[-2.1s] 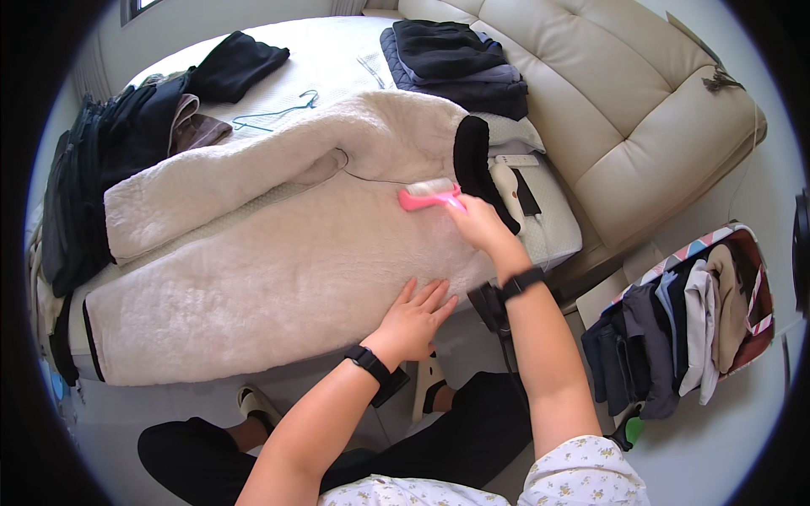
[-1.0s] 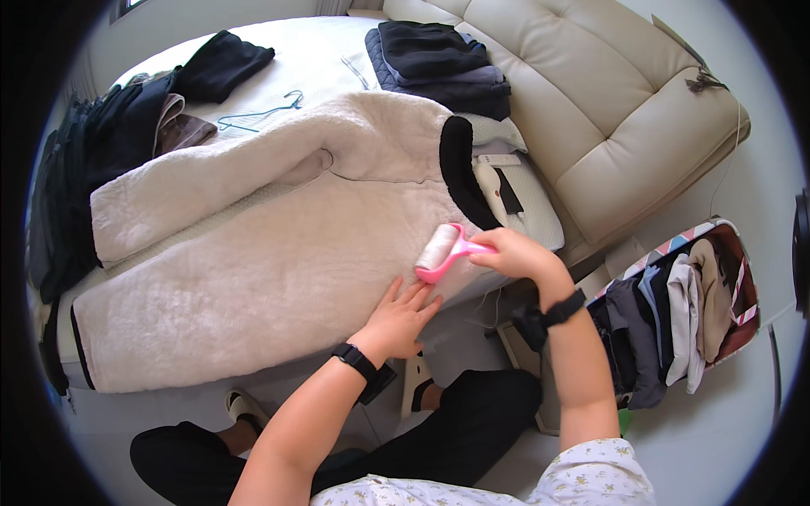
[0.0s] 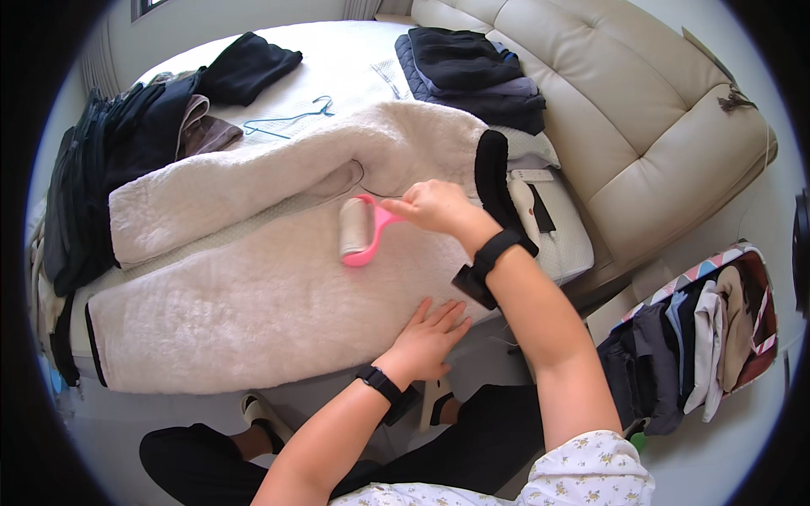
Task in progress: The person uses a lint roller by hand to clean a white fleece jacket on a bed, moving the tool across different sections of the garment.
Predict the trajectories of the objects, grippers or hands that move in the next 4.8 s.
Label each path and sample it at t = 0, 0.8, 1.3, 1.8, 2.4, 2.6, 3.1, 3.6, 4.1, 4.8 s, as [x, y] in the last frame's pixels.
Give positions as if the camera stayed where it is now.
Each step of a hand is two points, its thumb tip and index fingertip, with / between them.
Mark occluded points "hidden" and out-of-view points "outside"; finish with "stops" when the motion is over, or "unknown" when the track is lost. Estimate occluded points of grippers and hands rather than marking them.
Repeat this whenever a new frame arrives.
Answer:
pink lint roller: [367, 226] [482, 218] [496, 229] [487, 233] [435, 238] [460, 237] [469, 239] [507, 233] [510, 222] [478, 225]
right hand: [390, 213]/[414, 211] [484, 210]/[508, 194] [510, 219]/[536, 216] [493, 224]/[512, 205] [452, 227]/[480, 225] [476, 228]/[504, 231] [471, 228]/[490, 207] [524, 227]/[548, 213] [515, 274]/[523, 264] [498, 268]/[504, 235]

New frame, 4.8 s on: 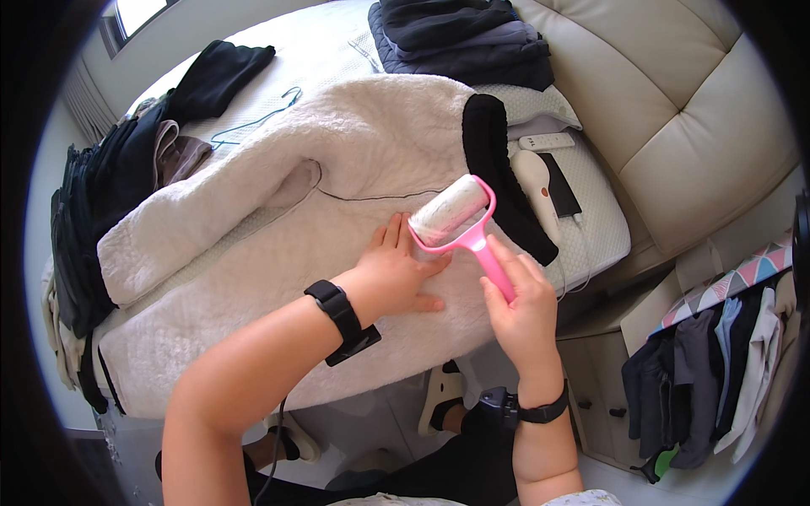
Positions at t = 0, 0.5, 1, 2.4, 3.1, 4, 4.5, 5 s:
pink lint roller: [461, 225] [459, 227] [517, 213] hidden [508, 203] stops
left hand: [437, 308]/[445, 256] [436, 309]/[446, 263] [430, 290]/[443, 256] [423, 231]/[426, 229] [425, 240]/[428, 233] [424, 236]/[430, 234] [422, 226]/[421, 226] [424, 228]/[428, 222]
right hand: [493, 279]/[498, 235] [492, 273]/[490, 231] [538, 271]/[551, 231] unknown

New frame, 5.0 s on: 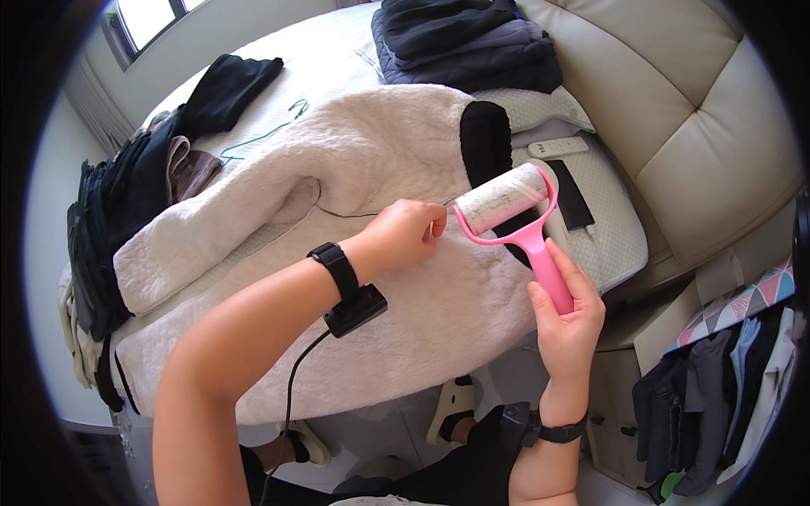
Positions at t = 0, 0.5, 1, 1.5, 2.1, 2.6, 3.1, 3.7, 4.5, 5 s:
pink lint roller: [511, 216] [514, 218] [515, 216] [509, 218] [513, 220] [487, 230] [464, 261] [423, 260] [527, 308] [444, 282]
left hand: [426, 242]/[430, 236] [428, 243]/[428, 239] [416, 235]/[410, 236] [424, 240]/[427, 234] [416, 241]/[409, 239] [397, 248]/[396, 249] [372, 298]/[377, 290] [365, 319]/[377, 305] [367, 330]/[383, 307] [385, 370]/[416, 325]
right hand: [538, 284]/[551, 241] [540, 286]/[553, 243] [540, 285]/[554, 242] [534, 285]/[547, 242] [537, 285]/[550, 242] [519, 286]/[528, 242] [492, 301]/[491, 259] [465, 299]/[466, 262] [589, 347]/[582, 306] [483, 315]/[484, 282]

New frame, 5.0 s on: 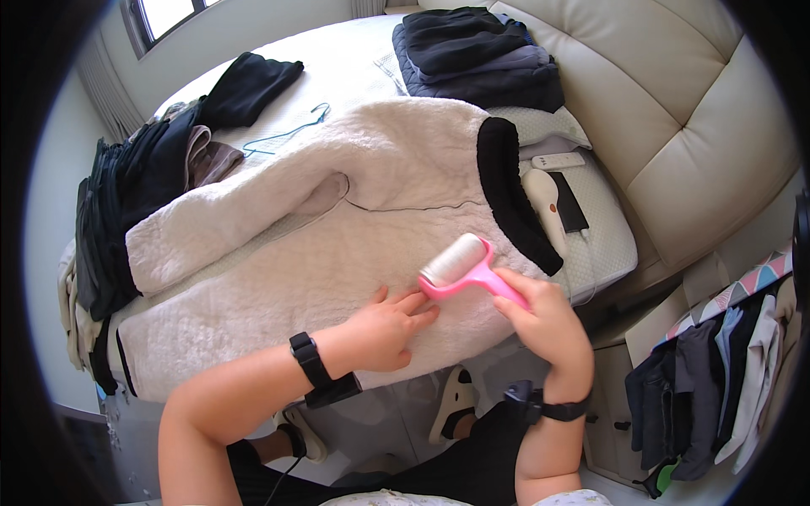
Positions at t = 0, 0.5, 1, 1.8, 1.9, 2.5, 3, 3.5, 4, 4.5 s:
pink lint roller: [464, 269] [468, 272] [460, 237] [515, 206] [514, 212] [514, 220] stops
left hand: [402, 354]/[434, 312] [398, 377]/[432, 324] [400, 378]/[433, 326] [438, 245]/[440, 241] [442, 241]/[444, 236] [441, 244]/[446, 240] [439, 241]/[442, 235] [438, 242]/[436, 235] stops
right hand: [499, 298]/[499, 271] [502, 300]/[502, 272] [491, 282]/[495, 247] [524, 265]/[529, 254] [518, 267]/[523, 259] [519, 271]/[524, 264] [517, 273]/[522, 265] stops

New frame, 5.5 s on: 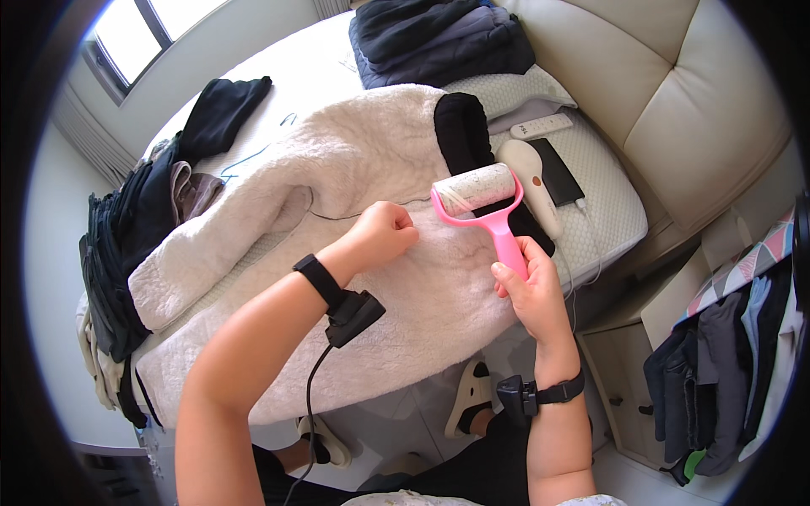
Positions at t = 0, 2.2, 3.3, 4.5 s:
pink lint roller: [482, 205] [481, 207] [460, 305] [304, 231]
left hand: [411, 236]/[404, 243] [402, 233]/[396, 238] [359, 353]/[380, 327] [381, 359]/[397, 331]
right hand: [493, 264]/[498, 253] [492, 266]/[495, 251] [509, 323]/[499, 288] [327, 237]/[329, 218]

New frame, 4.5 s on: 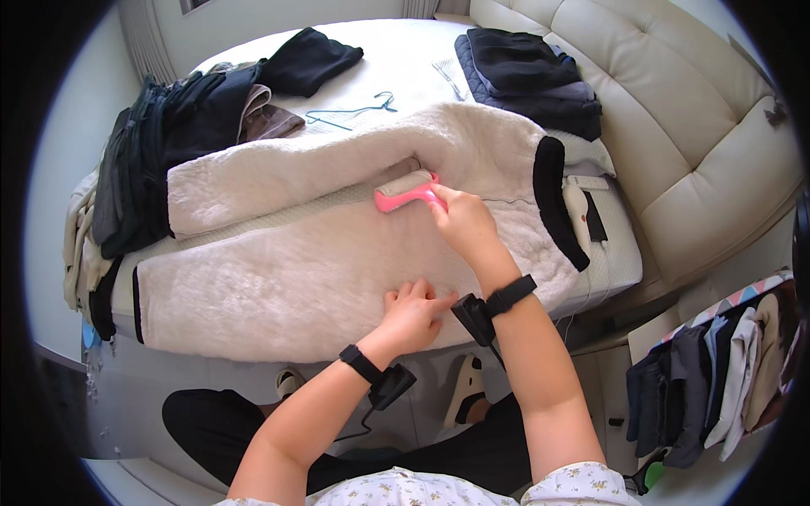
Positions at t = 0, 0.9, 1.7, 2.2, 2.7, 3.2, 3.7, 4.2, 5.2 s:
pink lint roller: [410, 191] [511, 272] [527, 264] [623, 234] [571, 290] [558, 292] [587, 290] [580, 316] [565, 319]
left hand: [432, 322]/[455, 300] [432, 319]/[450, 294] [426, 319]/[445, 294] [461, 296]/[474, 275] [468, 322]/[508, 299] [464, 323]/[503, 303] [474, 321]/[509, 300] [502, 319]/[534, 293] [499, 311]/[530, 303]
right hand: [433, 203]/[434, 189] [554, 282]/[544, 260] [539, 245]/[541, 237] [649, 250]/[647, 232] [607, 303]/[596, 288] [600, 301]/[584, 290] [621, 306]/[615, 290] [586, 359]/[591, 348] [559, 363]/[573, 351]

